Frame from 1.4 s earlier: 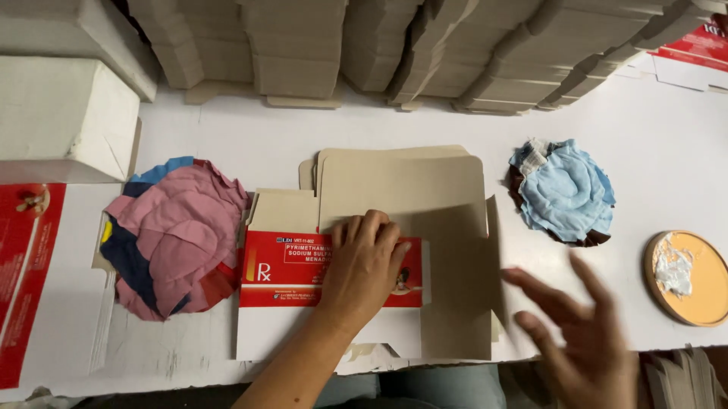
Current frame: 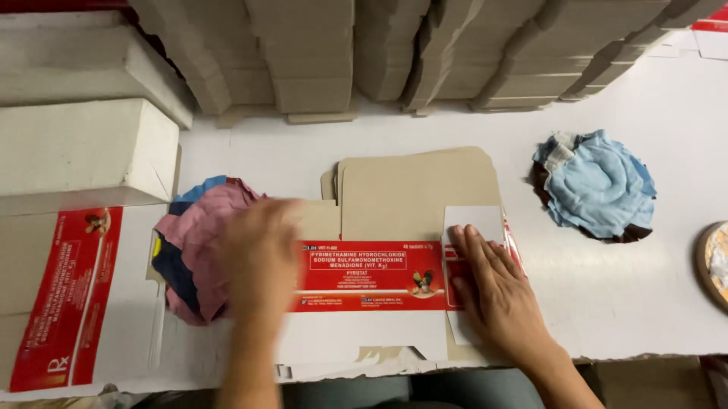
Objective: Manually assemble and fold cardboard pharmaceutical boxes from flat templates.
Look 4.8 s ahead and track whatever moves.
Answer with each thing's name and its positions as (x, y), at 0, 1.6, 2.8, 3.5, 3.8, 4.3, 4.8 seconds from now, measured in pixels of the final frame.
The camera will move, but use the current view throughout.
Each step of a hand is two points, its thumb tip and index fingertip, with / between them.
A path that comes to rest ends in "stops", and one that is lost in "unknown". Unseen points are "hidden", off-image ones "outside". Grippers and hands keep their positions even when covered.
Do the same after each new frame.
red and white printed cardboard box template: (381, 264) (384, 261) (394, 274) (387, 261) (389, 253) (388, 255) (383, 249)
pink and multicolored round cloth pad: (210, 250) (250, 257) (229, 251) stops
left hand: (300, 230)/(301, 207) (358, 271)/(368, 235) (354, 272)/(311, 212) (333, 260)/(321, 232) (358, 274)/(333, 247) (361, 283)/(334, 251) (411, 257)/(402, 230)
right hand: (460, 280)/(469, 228) (426, 323)/(472, 228) unknown

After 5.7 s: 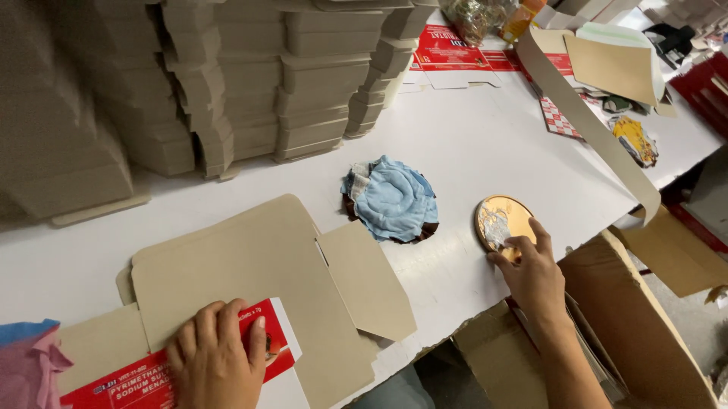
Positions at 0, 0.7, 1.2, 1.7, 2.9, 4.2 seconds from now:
right hand: (489, 256)/(509, 244) (310, 333)/(276, 307) (308, 328)/(268, 305) (341, 371)/(297, 351) (313, 326)/(278, 306) (344, 366)/(299, 345)

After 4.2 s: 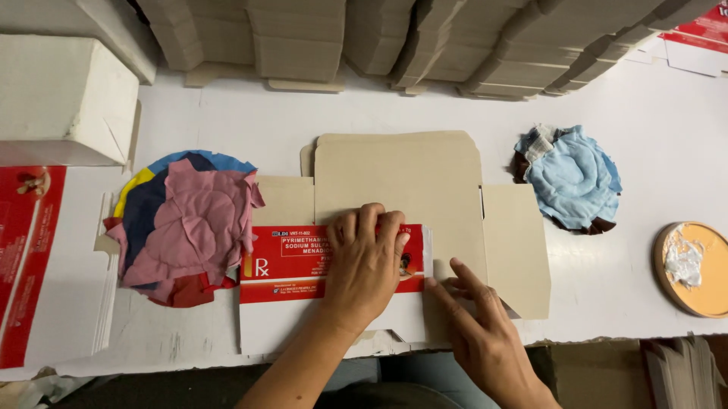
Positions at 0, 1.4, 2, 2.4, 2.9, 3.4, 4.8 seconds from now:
red and white printed cardboard box template: (367, 239) (373, 237) (372, 245) (374, 239) (374, 243) (378, 249) (370, 242)
left hand: (409, 237)/(398, 223) (403, 237)/(402, 223) (418, 250)/(404, 224) (423, 257)/(404, 221) (422, 263)/(408, 222) (423, 257)/(406, 225) (414, 257)/(400, 224)
right hand: (462, 320)/(433, 281) (446, 254)/(464, 203) (407, 294)/(448, 208) (404, 306)/(448, 208) (403, 310)/(451, 211) (435, 263)/(456, 209) (431, 261)/(445, 212)

